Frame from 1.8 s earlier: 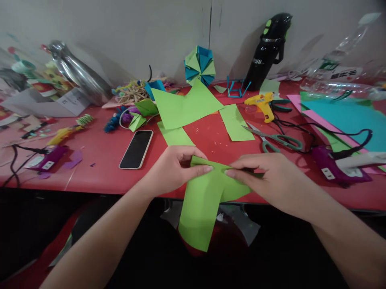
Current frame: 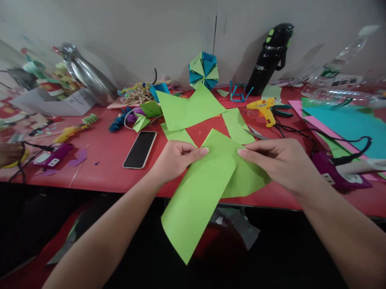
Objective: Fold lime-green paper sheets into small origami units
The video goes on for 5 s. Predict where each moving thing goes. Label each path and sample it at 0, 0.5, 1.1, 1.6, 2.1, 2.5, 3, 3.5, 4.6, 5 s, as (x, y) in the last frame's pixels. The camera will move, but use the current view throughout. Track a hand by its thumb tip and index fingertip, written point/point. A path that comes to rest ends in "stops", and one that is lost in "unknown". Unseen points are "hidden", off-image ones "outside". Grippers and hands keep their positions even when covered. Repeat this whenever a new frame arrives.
large lime-green paper sheet: (211, 181) (224, 156) (227, 156) (229, 147) (240, 195) (234, 199) (219, 199) (205, 181) (211, 189) (237, 173)
left hand: (209, 152)/(198, 165) (197, 139)/(198, 151) (206, 153)/(199, 161) (193, 146)/(190, 154) (201, 165)/(200, 171) (208, 173)/(206, 179) (199, 172)/(198, 178) (179, 157)/(177, 160) (198, 170)/(199, 172) (176, 162)/(176, 164)
right hand: (238, 153)/(236, 154) (252, 139)/(252, 138) (249, 140)/(248, 140) (252, 135)/(252, 135) (245, 158)/(232, 148) (225, 169)/(221, 171) (223, 179)/(222, 184) unknown

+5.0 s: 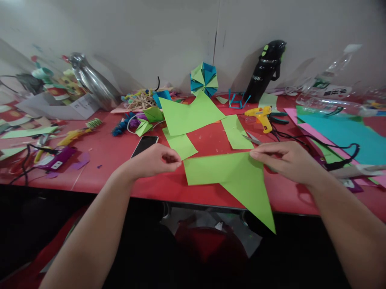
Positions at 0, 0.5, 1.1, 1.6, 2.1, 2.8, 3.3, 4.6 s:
large lime-green paper sheet: (236, 177) (228, 176) (227, 189) (211, 183) (222, 189) (200, 196) (202, 193) (196, 183)
left hand: (178, 165)/(178, 168) (195, 158)/(196, 157) (201, 163)/(201, 167) (189, 156)/(188, 159) (193, 138)/(199, 146) (204, 158)/(206, 151) (208, 161)/(216, 154) (208, 160)/(212, 150)
right hand: (253, 155)/(251, 157) (245, 156)/(244, 160) (230, 170)/(228, 175) (223, 186)/(218, 150) (216, 177)/(212, 156) (226, 161)/(224, 162) (228, 153)/(231, 161) (227, 158)/(231, 167)

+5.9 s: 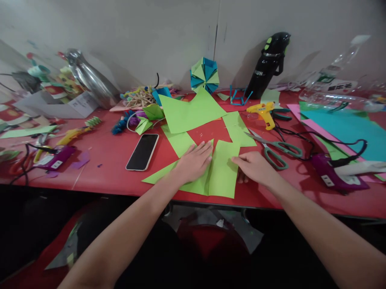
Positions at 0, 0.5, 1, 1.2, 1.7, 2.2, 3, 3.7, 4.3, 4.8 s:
large lime-green paper sheet: (190, 178) (193, 170) (193, 168) (192, 162) (191, 156) (191, 156) (190, 155) (195, 160) (201, 173) (206, 170)
lime-green paper strip: (224, 169) (226, 158) (228, 158) (226, 152) (225, 149) (225, 149) (231, 149) (240, 121) (245, 114) (245, 114)
right hand: (229, 159)/(232, 171) (229, 156)/(232, 167) (229, 159)/(235, 173) (227, 163)/(233, 174) (229, 161)/(234, 173) (228, 163)/(233, 175) (234, 169)/(239, 181) (254, 135)/(255, 135) (240, 138)/(246, 124) (250, 131)/(255, 127)

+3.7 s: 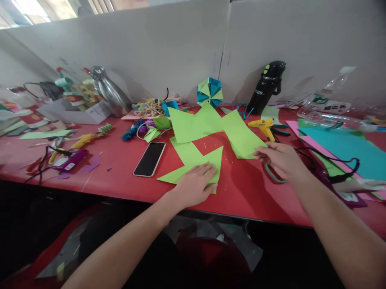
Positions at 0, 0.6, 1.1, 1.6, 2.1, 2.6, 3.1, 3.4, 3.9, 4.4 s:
large lime-green paper sheet: (200, 169) (205, 182) (211, 179) (209, 176) (209, 176) (211, 164) (228, 166) (222, 167) (233, 171) (218, 159)
lime-green paper strip: (242, 135) (248, 129) (248, 129) (236, 136) (241, 137) stops
left hand: (216, 185)/(216, 169) (213, 216)/(224, 194) (221, 199)/(223, 201) (220, 197)/(220, 200) (221, 197)/(222, 200) (211, 165)/(198, 171) (220, 162)/(209, 178) (214, 158)/(213, 166) (209, 152)/(212, 159) (192, 146)/(191, 142)
right hand: (256, 148)/(257, 148) (243, 150)/(248, 138) (252, 144)/(256, 141) (247, 147)/(252, 145) (247, 152)/(252, 150) (237, 159)/(240, 169) (235, 166)/(226, 161) (252, 155)/(232, 155) (237, 173)/(232, 160) (243, 161)/(241, 160)

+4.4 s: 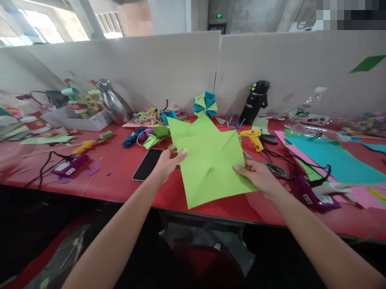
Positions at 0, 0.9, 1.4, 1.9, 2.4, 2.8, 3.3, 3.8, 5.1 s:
large lime-green paper sheet: (211, 165) (214, 163) (213, 190) (219, 204) (217, 207) (218, 206) (217, 212) (217, 209) (213, 207)
left hand: (188, 153)/(188, 149) (182, 144)/(197, 150) (216, 172)/(213, 163) (212, 174)/(208, 175) (213, 175)/(209, 176) (212, 176)/(210, 175) (211, 176)/(208, 174) (208, 174)/(207, 172) (204, 167)/(203, 165)
right hand: (233, 166)/(233, 166) (239, 174)/(228, 161) (226, 171)/(225, 157) (221, 181)/(222, 167) (219, 184)/(220, 172) (220, 186)/(222, 173) (220, 186)/(221, 176) (225, 178)/(221, 174) (224, 174)/(229, 185)

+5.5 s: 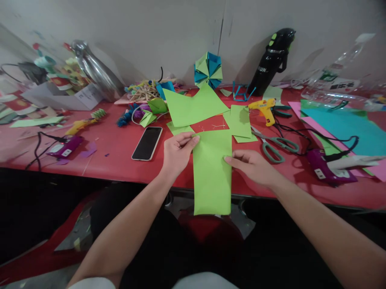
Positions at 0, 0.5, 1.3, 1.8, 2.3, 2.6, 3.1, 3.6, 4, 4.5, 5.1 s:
large lime-green paper sheet: (212, 172) (209, 164) (202, 147) (198, 142) (206, 142) (206, 142) (212, 153) (229, 177) (225, 179) (221, 176) (220, 178)
left hand: (201, 139)/(198, 135) (195, 132)/(192, 130) (182, 121)/(180, 120) (176, 119)/(174, 119) (179, 123)/(177, 123) (179, 122)/(175, 122) (189, 132)/(185, 130) (203, 126)/(212, 134) (214, 148)/(211, 152) stops
right hand: (223, 159)/(224, 166) (221, 159)/(230, 169) (222, 158)/(229, 164) (223, 162)/(225, 163) (235, 152)/(234, 144) (237, 151)/(238, 144) (230, 169)/(226, 149) (244, 144)/(242, 141) (232, 154)/(229, 152) (228, 155)/(225, 152) (228, 155)/(224, 152)

